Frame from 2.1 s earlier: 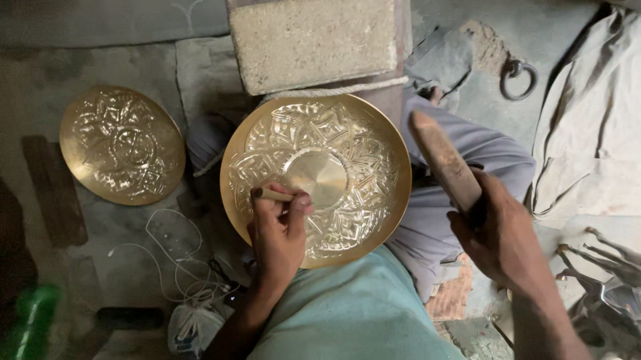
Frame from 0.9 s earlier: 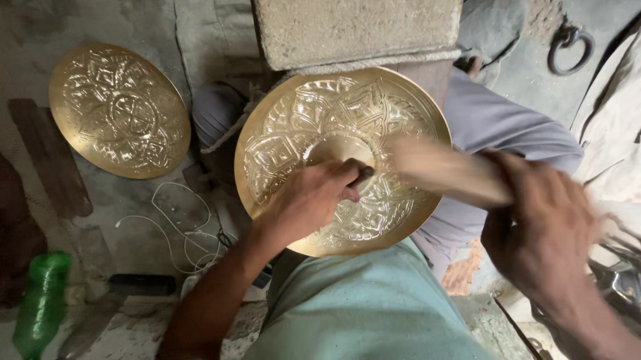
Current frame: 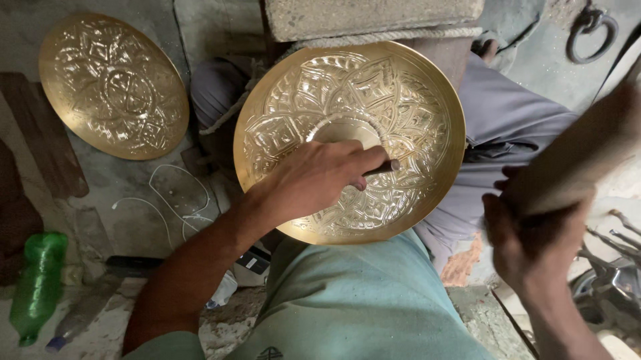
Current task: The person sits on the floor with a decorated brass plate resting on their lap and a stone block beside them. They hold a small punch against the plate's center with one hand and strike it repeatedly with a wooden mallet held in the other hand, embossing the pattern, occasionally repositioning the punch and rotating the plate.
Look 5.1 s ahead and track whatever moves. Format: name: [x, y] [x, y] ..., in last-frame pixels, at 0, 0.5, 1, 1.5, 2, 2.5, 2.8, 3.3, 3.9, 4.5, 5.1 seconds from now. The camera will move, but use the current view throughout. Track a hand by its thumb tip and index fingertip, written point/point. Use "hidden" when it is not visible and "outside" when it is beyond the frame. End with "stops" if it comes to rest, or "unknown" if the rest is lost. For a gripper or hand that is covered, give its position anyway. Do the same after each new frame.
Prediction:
small metal punch: [383, 167] [329, 170] [335, 158] [334, 154] [334, 160] [336, 159] [336, 166] [343, 160] [321, 152] [348, 158] [402, 180]
wooden mallet stick: [566, 168] [458, 146] [451, 126] [463, 127] [471, 110] [457, 137] [461, 148] [472, 142] [507, 154] [493, 125] [506, 209]
left hand: [352, 172]/[374, 161] [345, 177]/[331, 172] [348, 174]/[337, 157] [347, 171]/[335, 157] [345, 176]/[335, 159] [349, 175]/[339, 167] [347, 174]/[340, 156] [352, 172]/[346, 156] [340, 167]/[330, 150] [360, 172]/[351, 159] [369, 174]/[390, 178]
right hand: [492, 206]/[526, 172] [471, 150]/[444, 107] [490, 135]/[472, 78] [495, 145]/[467, 106] [486, 144]/[488, 83] [486, 144]/[479, 95] [480, 155]/[475, 122] [504, 152]/[495, 98] [514, 175]/[525, 127] [509, 147]/[509, 100] [507, 215]/[521, 188]

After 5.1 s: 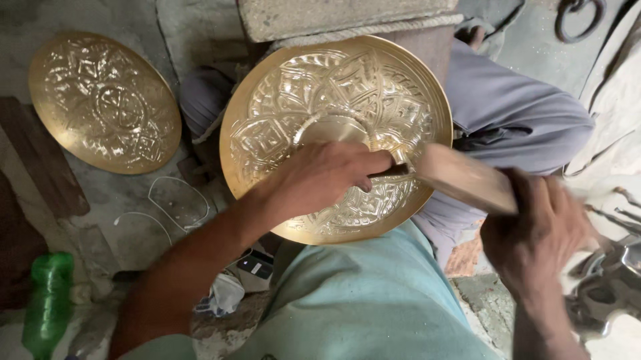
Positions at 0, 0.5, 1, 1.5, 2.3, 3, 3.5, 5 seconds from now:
small metal punch: [391, 171] [375, 151] [338, 156] [354, 160] [336, 167] [312, 165] [314, 176] [321, 160]
wooden mallet stick: [496, 192] [519, 197] [480, 109] [478, 142] [457, 137] [433, 121] [431, 124] [416, 94]
left hand: [357, 168]/[378, 170] [365, 168]/[371, 152] [355, 170]/[342, 153] [362, 169]/[355, 152] [354, 171]/[344, 156] [334, 171]/[318, 162] [338, 168]/[324, 164] [337, 170]/[323, 157]
right hand: [497, 198]/[508, 169] [483, 209]/[503, 189] [519, 121]/[514, 84] [508, 146]/[487, 114] [484, 144]/[486, 106] [468, 127]/[445, 86] [465, 134]/[427, 80] [459, 117]/[432, 82]

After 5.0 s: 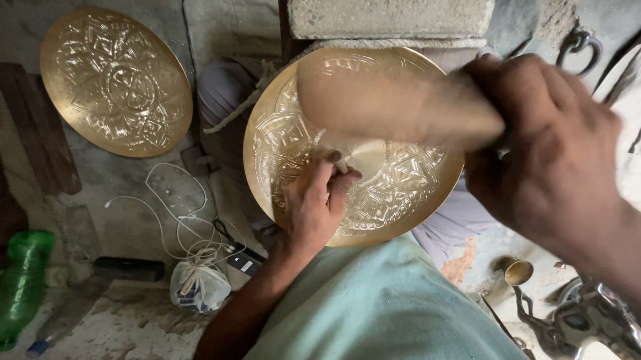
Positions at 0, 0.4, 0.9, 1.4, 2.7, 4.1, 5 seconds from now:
embossed brass plate: [355, 147] [355, 147] [355, 147] [355, 147] [382, 143] [366, 145] [366, 145]
small metal punch: [339, 163] [338, 171] [327, 180] [316, 189] [242, 138] [383, 151] [404, 190]
wooden mallet stick: [446, 110] [456, 130] [462, 135] [467, 147] [548, 154] [536, 161] [466, 235]
left hand: [353, 175]/[341, 161] [357, 174]/[341, 162] [355, 176]/[342, 172] [341, 173]/[328, 161] [272, 152]/[253, 138] [381, 171]/[382, 145] [387, 193]/[413, 190]
right hand: [483, 136]/[464, 101] [473, 124]/[470, 109] [486, 124]/[473, 101] [505, 159]/[481, 106] [493, 184]/[534, 170] [505, 202]/[550, 164] [452, 251]/[466, 236]

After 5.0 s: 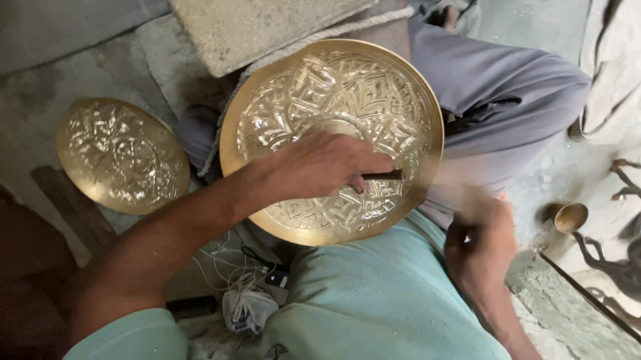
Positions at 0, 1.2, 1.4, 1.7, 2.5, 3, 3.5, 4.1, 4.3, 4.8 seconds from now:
small metal punch: [382, 175] [373, 193] [362, 181] [299, 148] [346, 158] [373, 163] [336, 152] [332, 159] [330, 161] [327, 166]
wooden mallet stick: [471, 198] [479, 226] [469, 229] [523, 177] [418, 123] [487, 149] [514, 133] [409, 129] [412, 134] [444, 128]
left hand: [366, 183]/[391, 172] [356, 187]/[367, 194] [352, 182]/[382, 181] [321, 162]/[304, 146] [335, 174]/[319, 174] [359, 175]/[370, 158] [348, 173]/[336, 151] [327, 179]/[321, 168] [332, 178]/[315, 168] [341, 175]/[330, 163]
right hand: [462, 218]/[469, 199] [462, 224]/[485, 212] [461, 230]/[487, 223] [492, 198]/[527, 179] [434, 111]/[397, 75] [494, 179]/[497, 155] [513, 172]/[535, 132] [424, 118]/[403, 95] [448, 133]/[404, 94] [476, 121]/[442, 96]

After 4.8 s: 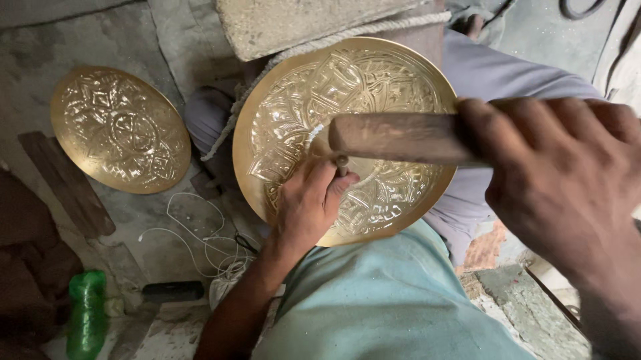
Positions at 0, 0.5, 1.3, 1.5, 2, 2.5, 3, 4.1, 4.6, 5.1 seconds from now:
small metal punch: [342, 165] [388, 184] [391, 179] [391, 179] [358, 164] [361, 164] [390, 200] [365, 142] [403, 155] [360, 155]
wooden mallet stick: [471, 141] [523, 209] [470, 208] [530, 213] [474, 179] [479, 174] [461, 222] [535, 107] [527, 155] [534, 140]
left hand: [355, 176]/[344, 162] [368, 186]/[392, 180] [373, 185]/[397, 175] [369, 181]/[392, 177] [357, 184]/[361, 160] [362, 183]/[366, 162] [363, 187]/[391, 195] [373, 161]/[371, 135] [395, 174]/[403, 148] [375, 165]/[361, 150]
right hand: [503, 138]/[476, 109] [480, 222]/[524, 202] [475, 228]/[490, 205] [473, 237]/[507, 212] [481, 187]/[467, 154] [485, 197]/[495, 153] [458, 228]/[480, 206] [486, 139]/[518, 124] [508, 173]/[535, 137] [519, 132]/[497, 104]

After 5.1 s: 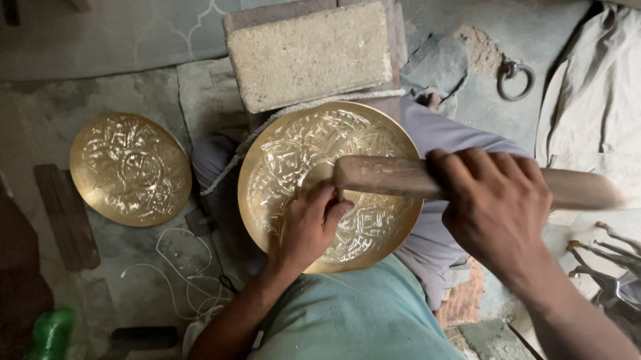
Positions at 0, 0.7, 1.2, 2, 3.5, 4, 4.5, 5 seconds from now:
small metal punch: [339, 194] [356, 191] [342, 192] [334, 187] [335, 194] [335, 183] [335, 193] [349, 177]
wooden mallet stick: [466, 183] [461, 180] [449, 180] [482, 174] [416, 150] [425, 149] [483, 150] [466, 156]
left hand: [351, 203]/[339, 190] [359, 210]/[357, 188] [348, 209]/[341, 189] [353, 198]/[337, 185] [351, 195]/[337, 192] [352, 192]/[341, 188] [350, 192]/[342, 187] [362, 190]/[350, 179]
right hand: [456, 177]/[436, 156] [477, 192]/[465, 153] [462, 189]/[447, 157] [477, 165]/[466, 138] [429, 163]/[411, 123] [437, 157]/[422, 120] [435, 156]/[420, 128] [480, 166]/[459, 124]

